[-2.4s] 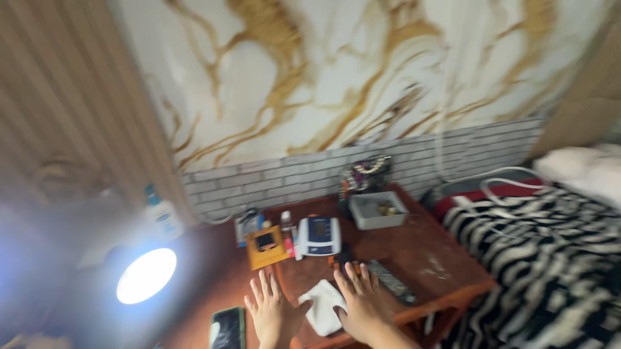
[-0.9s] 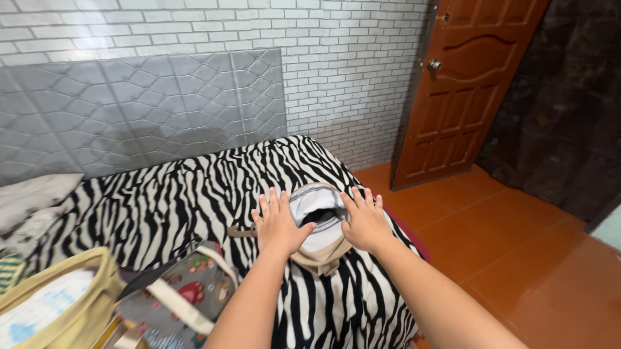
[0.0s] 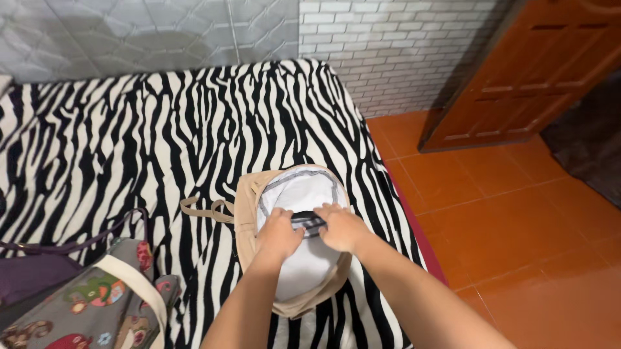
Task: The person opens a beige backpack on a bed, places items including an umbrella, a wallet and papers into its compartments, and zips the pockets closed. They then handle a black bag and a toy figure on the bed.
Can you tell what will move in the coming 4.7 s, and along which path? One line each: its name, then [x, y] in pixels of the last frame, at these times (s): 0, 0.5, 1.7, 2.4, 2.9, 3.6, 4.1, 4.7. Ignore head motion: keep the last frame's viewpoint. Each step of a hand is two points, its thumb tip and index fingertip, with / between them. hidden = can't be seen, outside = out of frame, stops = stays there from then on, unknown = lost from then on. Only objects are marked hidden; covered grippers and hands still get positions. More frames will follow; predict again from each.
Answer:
beige backpack: [293, 240] [293, 241] [310, 229] [310, 229] hidden hidden hidden hidden
dark green and gold massager: hidden hidden [297, 221] outside hidden hidden hidden hidden
left hand: [303, 230]/[291, 214] [288, 245]/[284, 213] [295, 240]/[285, 230] outside/[152, 334] outside unknown
right hand: [323, 229]/[316, 209] [324, 235]/[307, 218] [305, 211]/[310, 222] [160, 277]/[157, 271] outside unknown

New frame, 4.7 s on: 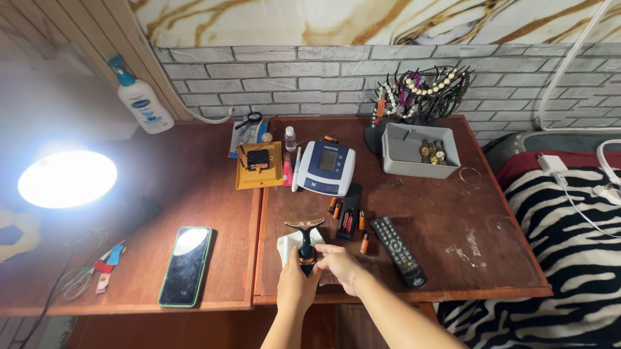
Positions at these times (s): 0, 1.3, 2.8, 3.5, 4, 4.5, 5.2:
dark green and gold massager: [307, 248] [285, 212] stops
left hand: [320, 265]/[293, 246] [513, 240]/[484, 186] unknown
right hand: [319, 263]/[315, 247] [548, 238]/[569, 225] unknown

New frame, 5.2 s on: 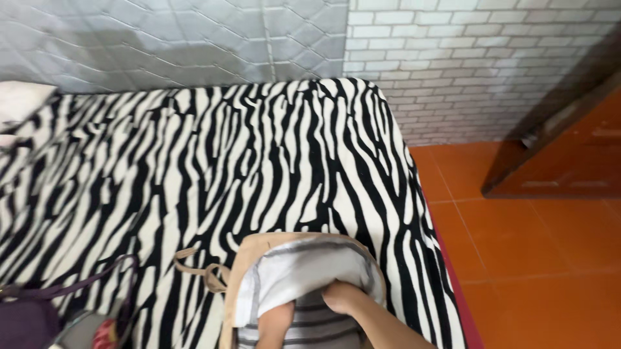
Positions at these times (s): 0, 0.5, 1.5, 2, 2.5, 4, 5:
beige backpack: [303, 296] [308, 313] outside stops
white power bank with cord: hidden [287, 336] outside outside hidden hidden outside
left hand: [293, 284]/[284, 267] [282, 320]/[286, 318] outside outside unknown
right hand: [326, 292]/[326, 289] [297, 290]/[298, 285] outside outside unknown

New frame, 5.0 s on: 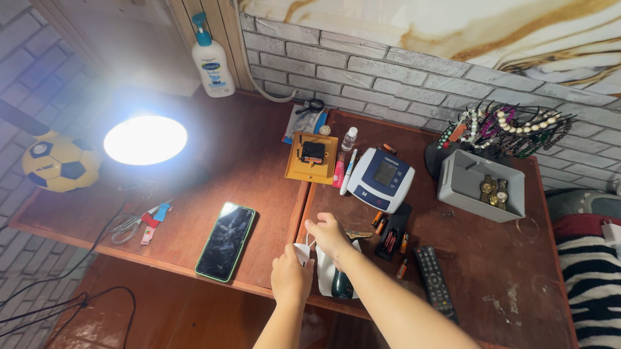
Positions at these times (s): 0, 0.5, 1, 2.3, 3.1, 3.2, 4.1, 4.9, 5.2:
white power bank with cord: [302, 255] [288, 271] stops
left hand: [313, 262]/[295, 252] [298, 230]/[280, 217] [372, 218]/[356, 171] unknown
right hand: [307, 221]/[319, 215] [324, 210]/[334, 198] [434, 236]/[465, 207] unknown

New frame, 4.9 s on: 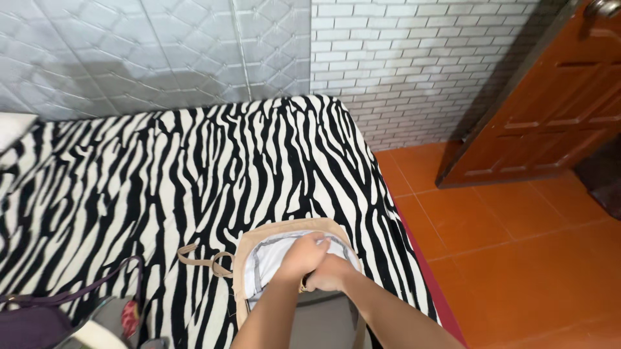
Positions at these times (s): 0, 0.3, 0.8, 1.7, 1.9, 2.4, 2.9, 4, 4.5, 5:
yellow folding umbrella: [310, 286] [309, 298] [239, 342] hidden hidden hidden hidden hidden hidden hidden
left hand: [328, 239]/[324, 235] [293, 266]/[283, 261] [204, 312]/[217, 296] unknown
right hand: [312, 289]/[313, 279] [321, 288]/[329, 282] outside unknown

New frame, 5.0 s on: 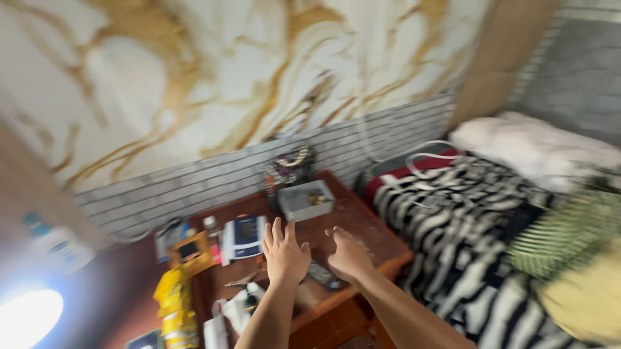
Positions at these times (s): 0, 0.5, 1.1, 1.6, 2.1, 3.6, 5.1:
left hand: [305, 246]/[290, 221] [581, 311]/[575, 269] outside outside outside outside outside
right hand: [337, 256]/[330, 231] outside outside outside outside outside outside

